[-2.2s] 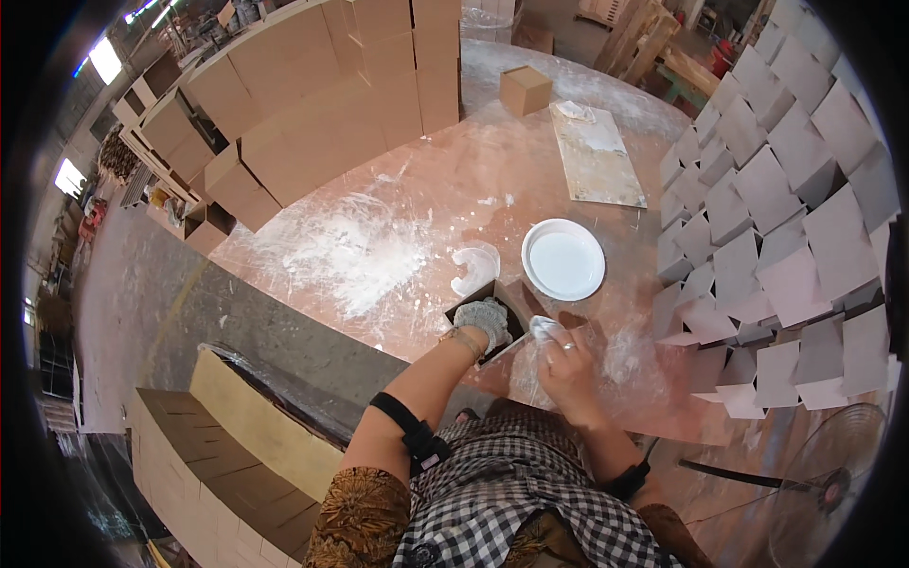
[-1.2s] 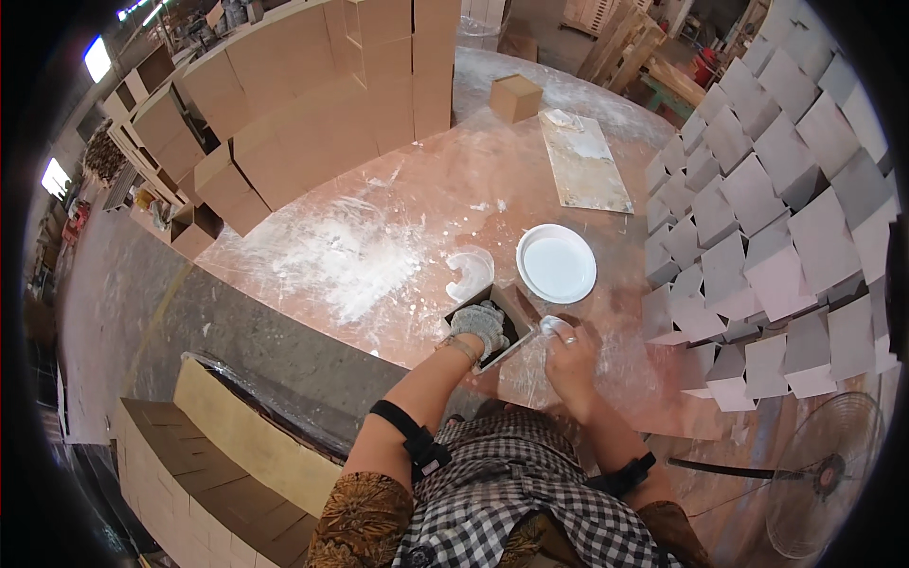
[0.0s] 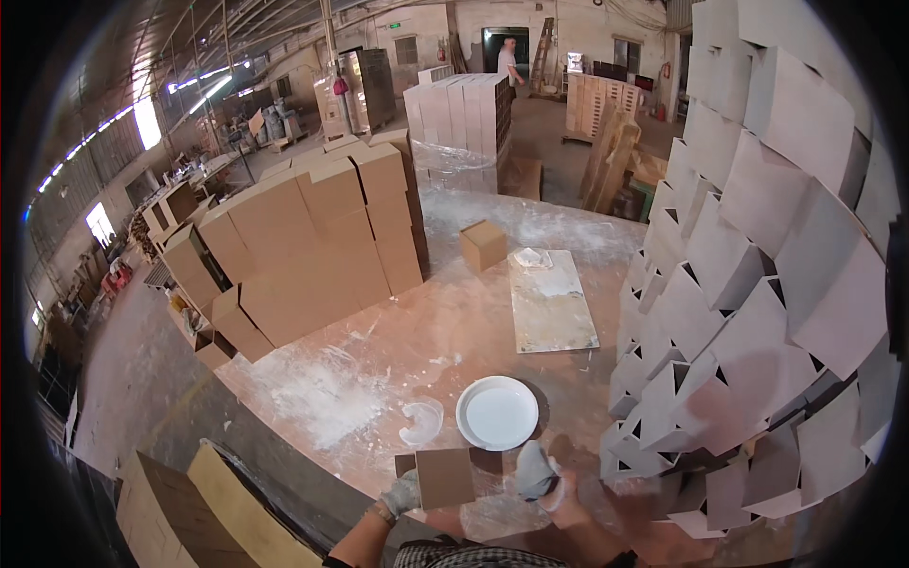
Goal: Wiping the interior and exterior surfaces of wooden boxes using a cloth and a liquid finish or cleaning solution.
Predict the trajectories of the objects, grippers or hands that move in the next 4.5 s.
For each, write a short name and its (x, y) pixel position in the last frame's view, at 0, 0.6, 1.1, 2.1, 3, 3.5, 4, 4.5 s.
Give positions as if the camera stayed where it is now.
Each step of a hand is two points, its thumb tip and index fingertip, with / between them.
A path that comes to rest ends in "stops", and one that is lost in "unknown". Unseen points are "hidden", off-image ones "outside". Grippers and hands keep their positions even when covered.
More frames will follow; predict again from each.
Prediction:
white wiping cloth: (534, 470) (521, 482) (515, 483) (536, 469) (513, 419) (519, 427) (525, 421) (504, 464)
left hand: (437, 496)/(443, 481) (437, 489)/(444, 474) (434, 489)/(441, 473) (442, 491)/(448, 471) (447, 485)/(448, 472) (448, 487)/(447, 477) (450, 481)/(448, 471) (452, 476)/(448, 467)
right hand: (555, 459)/(536, 453) (537, 473)/(526, 461) (530, 473)/(520, 462) (560, 458)/(545, 450) (508, 421)/(510, 416) (520, 430)/(519, 422) (530, 428)/(523, 423) (518, 473)/(505, 464)

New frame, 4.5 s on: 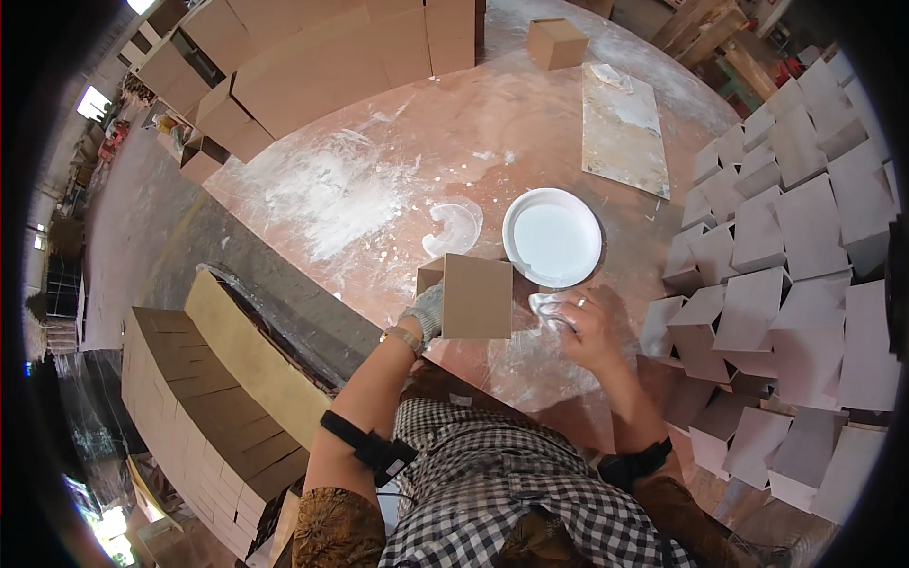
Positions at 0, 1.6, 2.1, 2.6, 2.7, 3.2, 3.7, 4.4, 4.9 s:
white wiping cloth: (550, 308) (477, 249) (465, 288) (444, 344) (464, 308) (501, 263) (516, 243) (454, 299) (468, 249)
left hand: (477, 308)/(472, 295) (485, 321)/(481, 295) (493, 315)/(486, 302) (484, 348)/(490, 326) (485, 334)/(487, 313) (479, 322)/(479, 300) (483, 322)/(483, 301) (478, 329)/(483, 312) (483, 306)/(487, 292)
right hand: (563, 324)/(551, 310) (493, 282)/(477, 268) (484, 294)/(468, 285) (484, 335)/(470, 328) (489, 311)/(475, 303) (516, 271)/(505, 262) (528, 260)/(520, 251) (479, 303)/(468, 291) (480, 260)/(473, 249)

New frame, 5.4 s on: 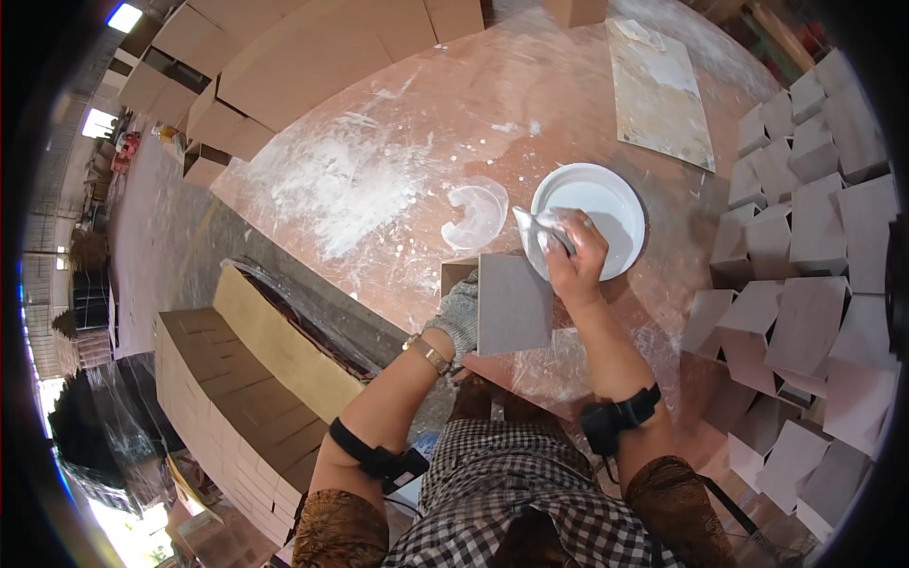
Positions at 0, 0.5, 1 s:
white wiping cloth: (540, 234) (539, 259) (615, 356)
right hand: (550, 260)/(541, 244) (554, 276)/(548, 265) (644, 347)/(640, 331)

